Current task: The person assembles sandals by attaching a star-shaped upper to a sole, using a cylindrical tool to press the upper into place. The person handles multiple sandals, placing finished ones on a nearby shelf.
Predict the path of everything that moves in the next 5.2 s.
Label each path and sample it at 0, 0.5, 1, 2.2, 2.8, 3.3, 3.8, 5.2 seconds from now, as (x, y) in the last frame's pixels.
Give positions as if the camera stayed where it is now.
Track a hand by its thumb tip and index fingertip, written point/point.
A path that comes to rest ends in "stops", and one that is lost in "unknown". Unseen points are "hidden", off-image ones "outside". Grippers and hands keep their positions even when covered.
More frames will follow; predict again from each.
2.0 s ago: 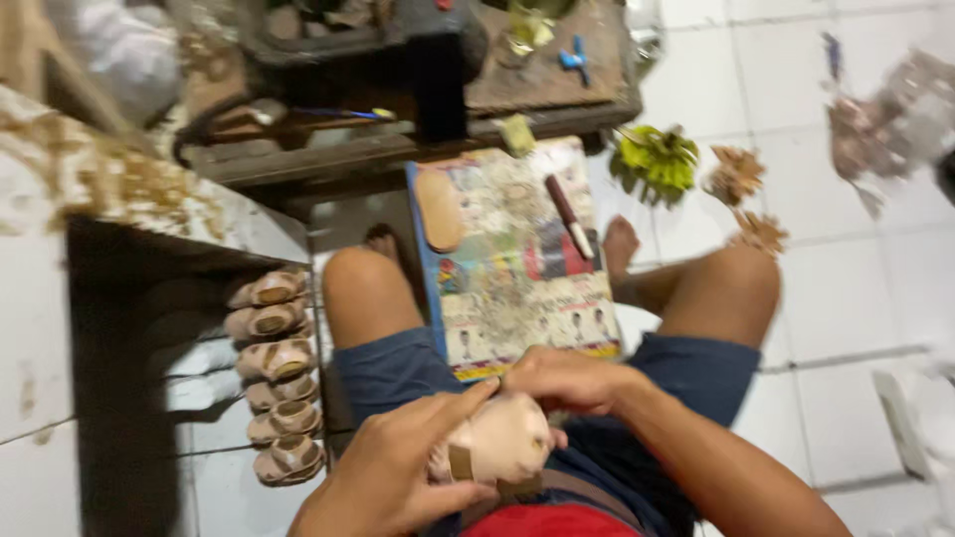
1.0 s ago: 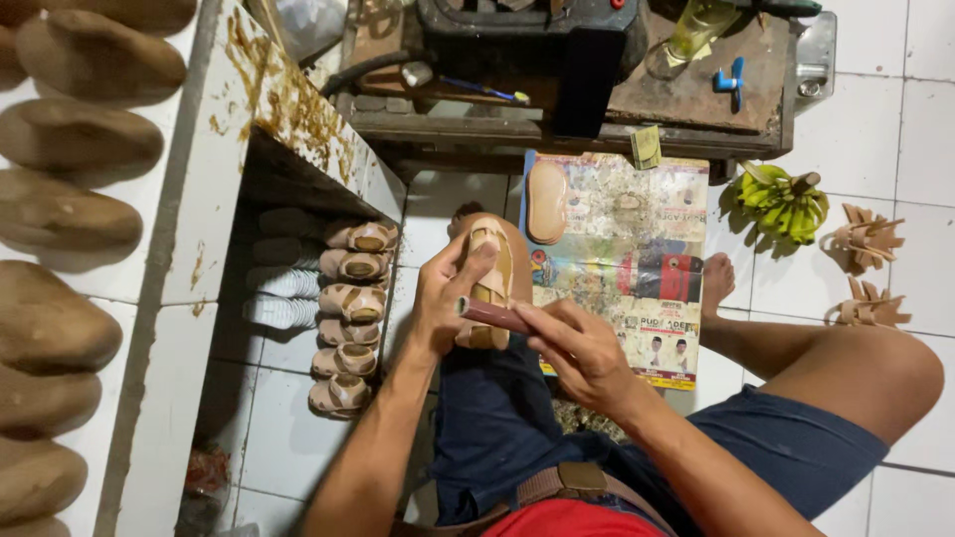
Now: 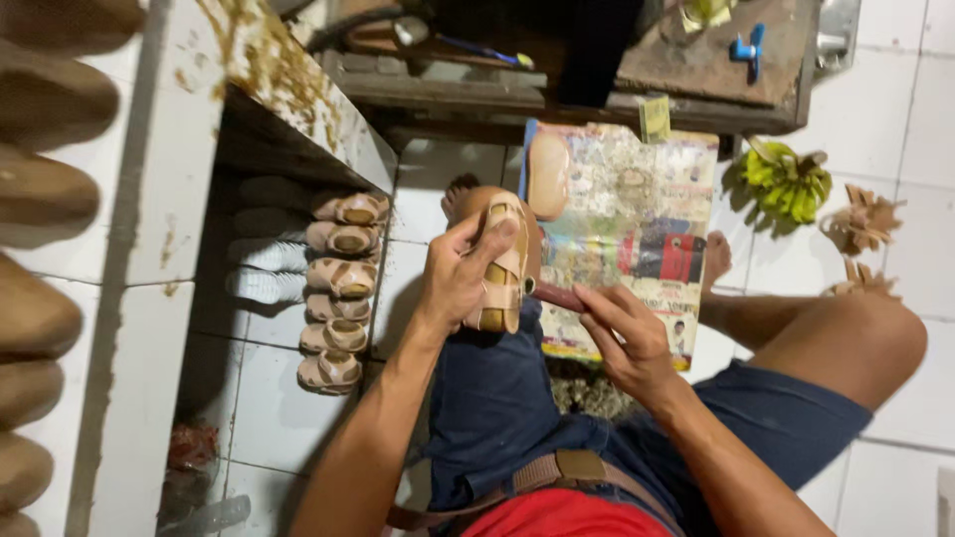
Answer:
beige strapped sandal on a last: (500, 265) (505, 268) (505, 270) (491, 284) (494, 289) (492, 292) (507, 261) (515, 272)
dark red cylindrical tool: (560, 297) (532, 271) (520, 259) (588, 248) (536, 263) (570, 271) (529, 269) (555, 281)
left hand: (508, 226)/(519, 218) (491, 223)/(517, 236) (496, 221)/(522, 243) (520, 295)/(512, 221) (523, 301)/(531, 246) (515, 303)/(528, 250) (531, 300)/(540, 229) (540, 307)/(548, 228)
right hand: (575, 314)/(567, 281) (565, 300)/(564, 267) (548, 295)/(549, 260) (597, 281)/(592, 247) (562, 288)/(559, 257) (575, 292)/(572, 259) (562, 286)/(564, 253) (573, 301)/(577, 269)

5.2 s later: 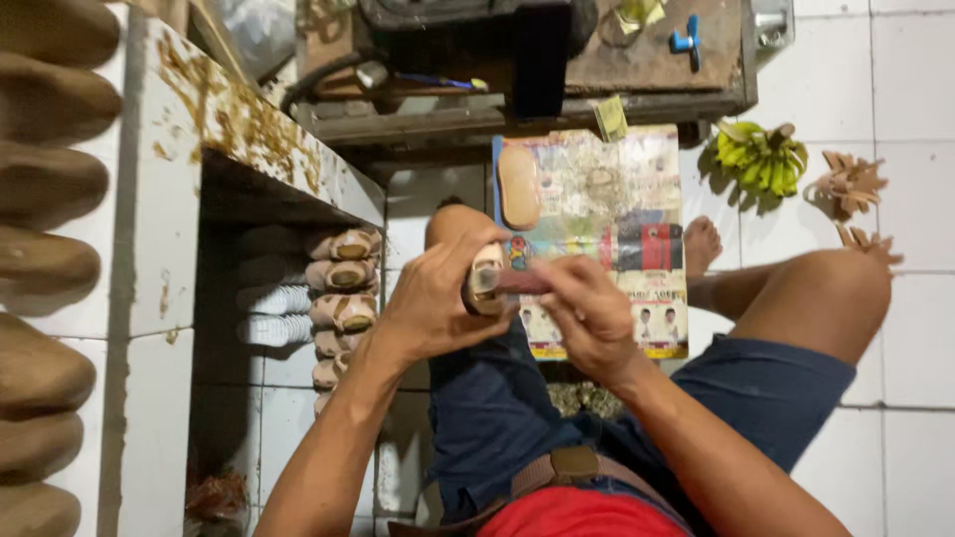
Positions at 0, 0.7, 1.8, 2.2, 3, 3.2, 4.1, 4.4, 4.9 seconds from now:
beige strapped sandal on a last: (485, 279) (494, 283) (495, 305) (572, 323) (508, 301) (508, 304) (458, 289) (465, 276) (469, 280)
dark red cylindrical tool: (515, 280) (509, 302) (549, 307) (605, 233) (547, 360) (574, 327) (601, 293) (489, 318) (534, 305)
left hand: (514, 309)/(507, 233) (510, 314)/(512, 248) (515, 320)/(520, 252) (574, 306)/(490, 240) (484, 276)/(512, 268) (484, 279)/(515, 262) (428, 271)/(424, 242) (454, 250)/(426, 223) (454, 254)/(432, 221)
right hand: (551, 299)/(548, 269) (556, 306)/(550, 277) (572, 315)/(563, 285) (584, 287)/(591, 257) (590, 355)/(584, 330) (592, 344)/(583, 316) (614, 314)/(609, 282) (535, 326)/(515, 301) (552, 319)/(534, 291)

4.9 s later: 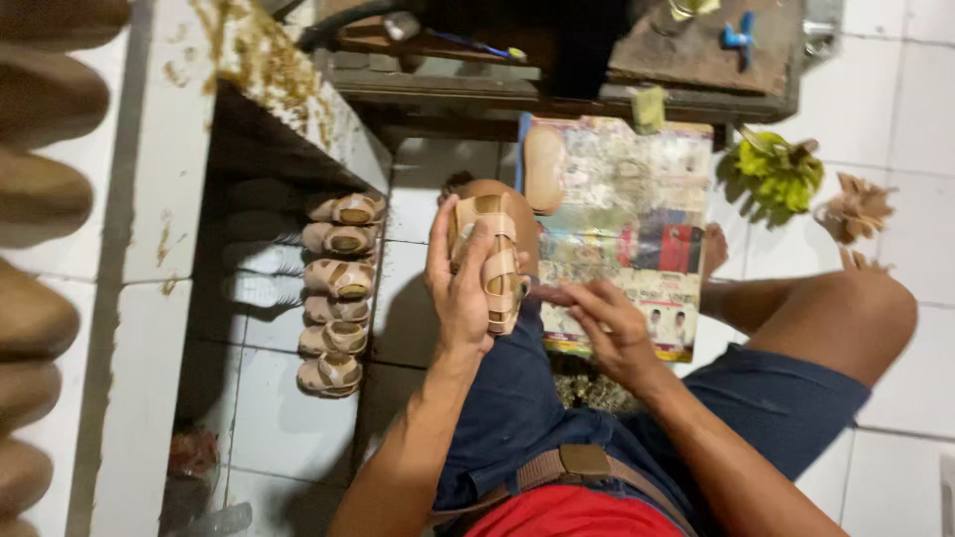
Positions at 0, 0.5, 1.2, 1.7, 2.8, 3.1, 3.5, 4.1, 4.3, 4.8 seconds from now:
beige strapped sandal on a last: (489, 261) (488, 265) (490, 270) (494, 275) (517, 305) (557, 314) (523, 286) (318, 310) (309, 307) (303, 303)
dark red cylindrical tool: (552, 294) (567, 289) (555, 268) (520, 255) (604, 250) (658, 270) (610, 354) (723, 285) (722, 292) (707, 296)
left hand: (479, 232)/(455, 194) (481, 237)/(459, 200) (487, 243)/(470, 207) (490, 244)/(472, 201) (533, 304)/(530, 239) (468, 278)/(508, 243) (531, 329)/(461, 270) (302, 288)/(282, 307) (311, 272)/(267, 302) (365, 270)/(318, 253)
right hand: (568, 310)/(556, 280) (581, 306)/(574, 273) (569, 285)/(558, 252) (555, 279)/(549, 244) (623, 281)/(592, 275) (614, 324)/(598, 309) (563, 327)/(582, 292) (692, 299)/(697, 283) (689, 303)/(694, 286) (682, 304)/(693, 291)

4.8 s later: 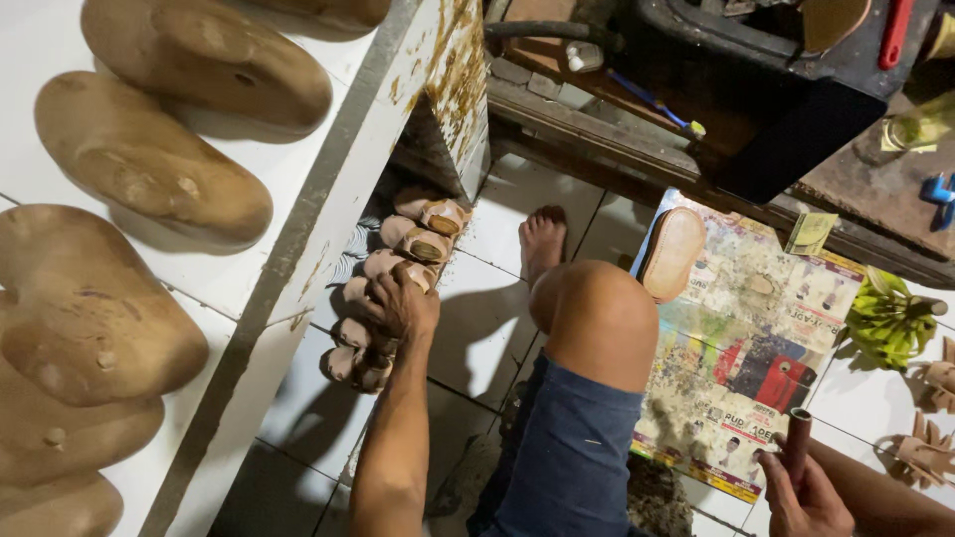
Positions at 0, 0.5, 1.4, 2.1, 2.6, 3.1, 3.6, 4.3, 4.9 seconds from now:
beige strapped sandal on a last: (363, 295) (371, 302) (384, 301) stops
dark red cylindrical tool: (797, 445) (790, 441) (763, 328) (763, 337) stops
wooden shoe last: (52, 507) (52, 507) (52, 507) (52, 507) (607, 415) (726, 380) (727, 375) stops
wooden shoe last: outside outside outside outside (526, 408) (667, 353) (654, 352) stops
pink and tan sandal sole: (673, 254) (673, 254) (673, 254) (673, 254) (673, 254) (673, 254) (671, 254) (881, 56) outside
left hand: (435, 281)/(393, 249) (381, 282)/(336, 292) (487, 377)/(489, 390) (183, 398)/(54, 413) (544, 458)/(524, 428) (716, 367)/(703, 349) (674, 251)/(705, 185) outside outside
right hand: (765, 441)/(779, 430) (757, 443)/(770, 424) (725, 323)/(771, 333) (787, 308)/(856, 292) (708, 374)/(692, 353) (715, 368)/(716, 340) (724, 332)/(731, 309) (863, 65)/(854, 64) (799, 94)/(832, 76)

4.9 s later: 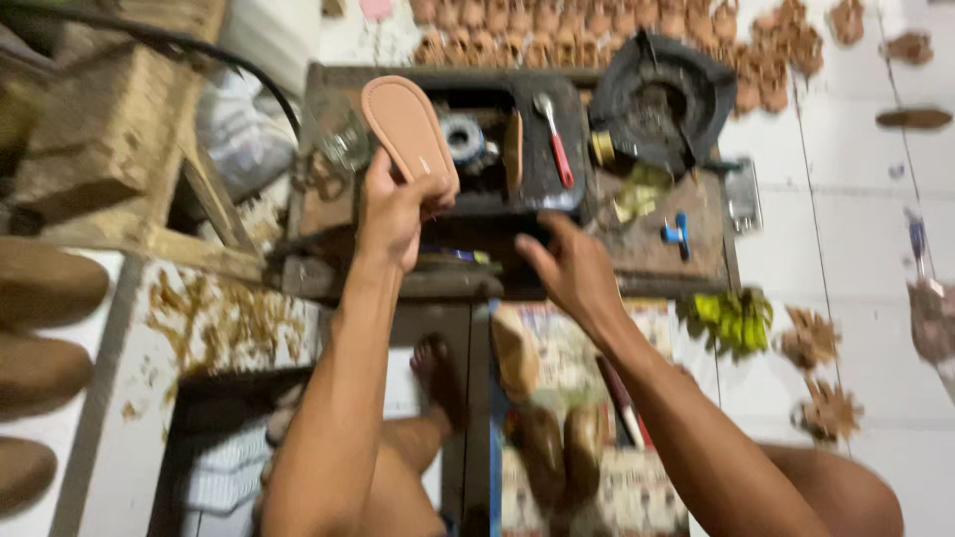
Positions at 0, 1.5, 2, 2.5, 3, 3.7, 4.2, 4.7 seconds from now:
wooden shoe last: (585, 450) (634, 519) outside outside outside (617, 487) (613, 503) outside
pink sandal sole: (409, 137) (628, 465) outside outside (722, 494) (630, 480) (612, 472) (598, 518)
star-shaped beige sandal upper: hidden hidden hidden hidden hidden hidden (833, 418) (628, 377)
star-shaped beige sandal upper: hidden hidden hidden hidden hidden hidden (825, 425) (614, 379)
left hand: (454, 162)/(434, 123) outside/(632, 491) outside outside outside/(725, 516) (639, 500)/(588, 409) (636, 523)/(584, 433) outside/(560, 476)
right hand: (509, 234)/(533, 207) outside outside/(642, 527) outside outside (816, 398)/(832, 386) (862, 400)/(863, 397) (673, 397)/(657, 375)

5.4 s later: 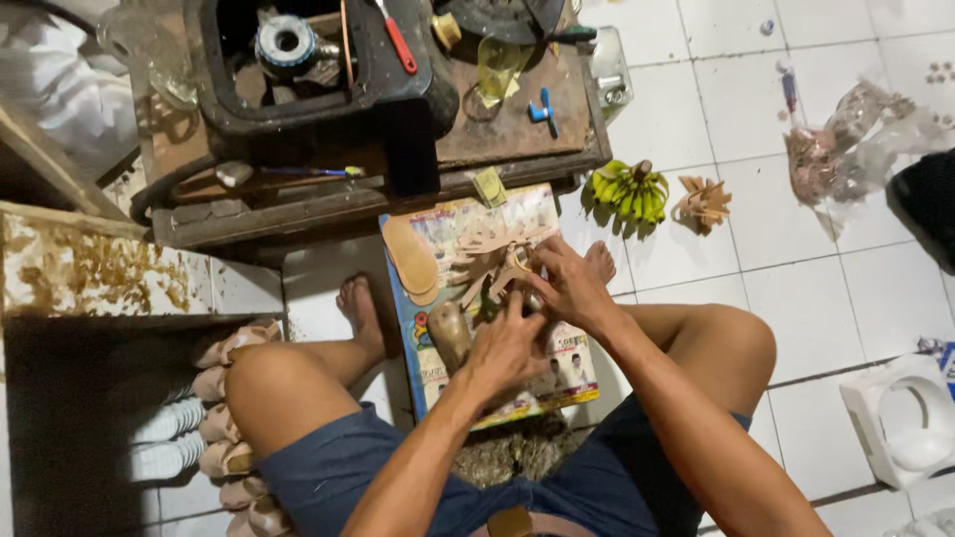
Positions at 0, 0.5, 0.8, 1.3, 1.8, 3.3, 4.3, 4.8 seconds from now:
wooden shoe last: (515, 336) (479, 309) (498, 357) (451, 373) (467, 429) (521, 535) outside outside
pink sandal sole: (498, 336) (490, 302) (479, 306) hidden hidden hidden hidden hidden
star-shaped beige sandal upper: (515, 246) (626, 261) (571, 355) (587, 365) (464, 392) outside outside outside
left hand: (550, 369)/(551, 308) (503, 332)/(451, 272) (549, 413)/(461, 310) (478, 409)/(408, 322) (476, 392)/(496, 370) outside/(563, 524) outside outside/(512, 534)
right hand: (516, 270)/(525, 259) (621, 304)/(625, 300) (534, 409)/(550, 361) (606, 381)/(607, 390) (524, 442)/(535, 437) outside/(568, 524) outside outside

